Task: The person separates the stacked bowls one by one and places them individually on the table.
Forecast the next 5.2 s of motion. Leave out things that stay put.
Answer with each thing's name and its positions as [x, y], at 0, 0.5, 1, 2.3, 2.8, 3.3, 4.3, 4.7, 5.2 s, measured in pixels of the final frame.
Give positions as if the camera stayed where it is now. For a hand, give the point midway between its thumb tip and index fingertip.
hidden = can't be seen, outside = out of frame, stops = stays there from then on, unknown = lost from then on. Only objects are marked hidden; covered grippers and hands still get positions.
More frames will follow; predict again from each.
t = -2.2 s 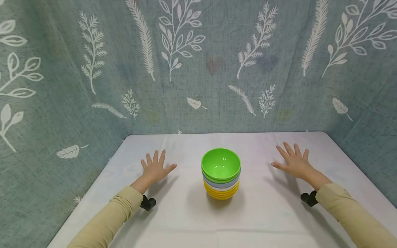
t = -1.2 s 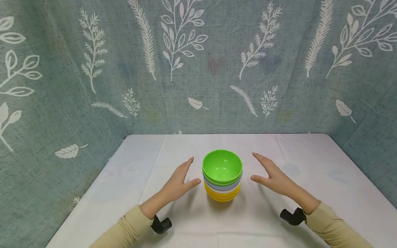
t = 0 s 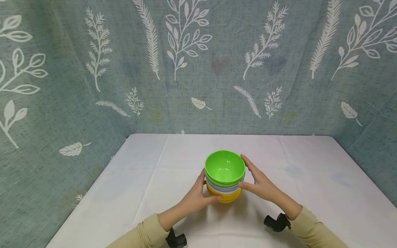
green plastic bowl: [225, 167] [225, 167] [225, 167] [241, 147] [259, 141] [273, 138] [294, 141] [300, 141] [303, 143]
right hand: [230, 167] [225, 165] [223, 167] [241, 146] [260, 140] [274, 137] [294, 139] [299, 140] [303, 141]

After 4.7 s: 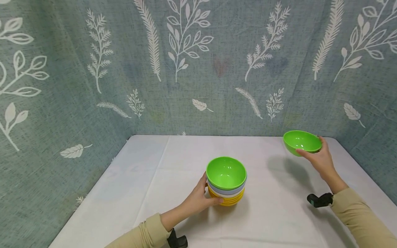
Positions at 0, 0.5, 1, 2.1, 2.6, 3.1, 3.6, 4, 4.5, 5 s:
green plastic bowl: [302, 143] [305, 145] [310, 147] [311, 151] stops
right hand: [302, 141] [305, 143] [310, 144] [311, 147] [312, 151] [312, 152] [314, 149] [301, 149] [285, 153] [265, 163]

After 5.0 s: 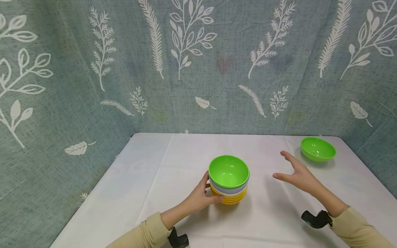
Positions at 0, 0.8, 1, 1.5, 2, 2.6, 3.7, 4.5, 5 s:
green plastic bowl: [229, 172] [229, 172] [229, 172] [229, 172] [229, 172] [228, 171] [228, 171] [229, 171] [235, 159]
right hand: [269, 162] [242, 174] [237, 174] [231, 172] [229, 171] [227, 171] [226, 169] [228, 167] [235, 158]

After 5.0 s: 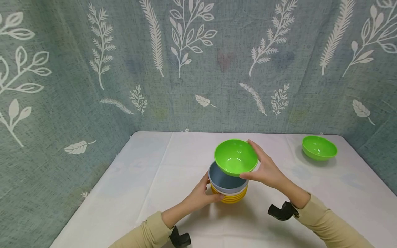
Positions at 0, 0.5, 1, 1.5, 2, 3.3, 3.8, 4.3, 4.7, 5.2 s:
green plastic bowl: [236, 158] [247, 148] [255, 143] [260, 142] [262, 142] [259, 152] [258, 150] [257, 147] stops
right hand: [236, 157] [246, 147] [255, 142] [259, 141] [260, 140] [256, 147] [256, 150] [255, 148] stops

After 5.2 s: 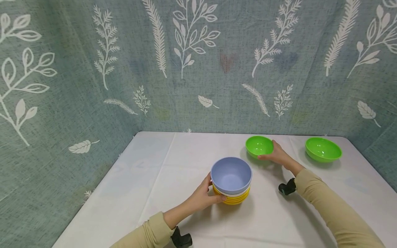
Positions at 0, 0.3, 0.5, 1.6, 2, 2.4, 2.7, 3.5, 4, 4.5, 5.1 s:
left hand: [215, 180] [214, 180] [213, 180] [210, 178] [209, 176] [210, 173] [213, 173] [217, 173] [217, 172] [216, 169] [220, 170]
right hand: [258, 148] [259, 148] [261, 148] [245, 169] [237, 179] [235, 181] stops

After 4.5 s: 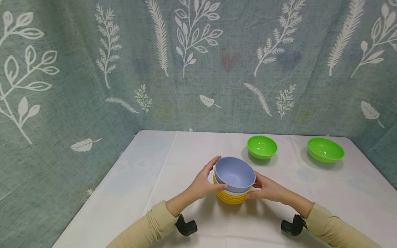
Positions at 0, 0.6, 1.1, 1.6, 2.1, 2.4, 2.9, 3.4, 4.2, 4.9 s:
light blue bowl: [234, 174] [235, 174] [235, 174] [234, 173] [231, 165] [226, 161] [236, 172] stops
left hand: [218, 169] [221, 169] [222, 169] [221, 167] [217, 161] [212, 156] [212, 153] [214, 160] [220, 165] [221, 166]

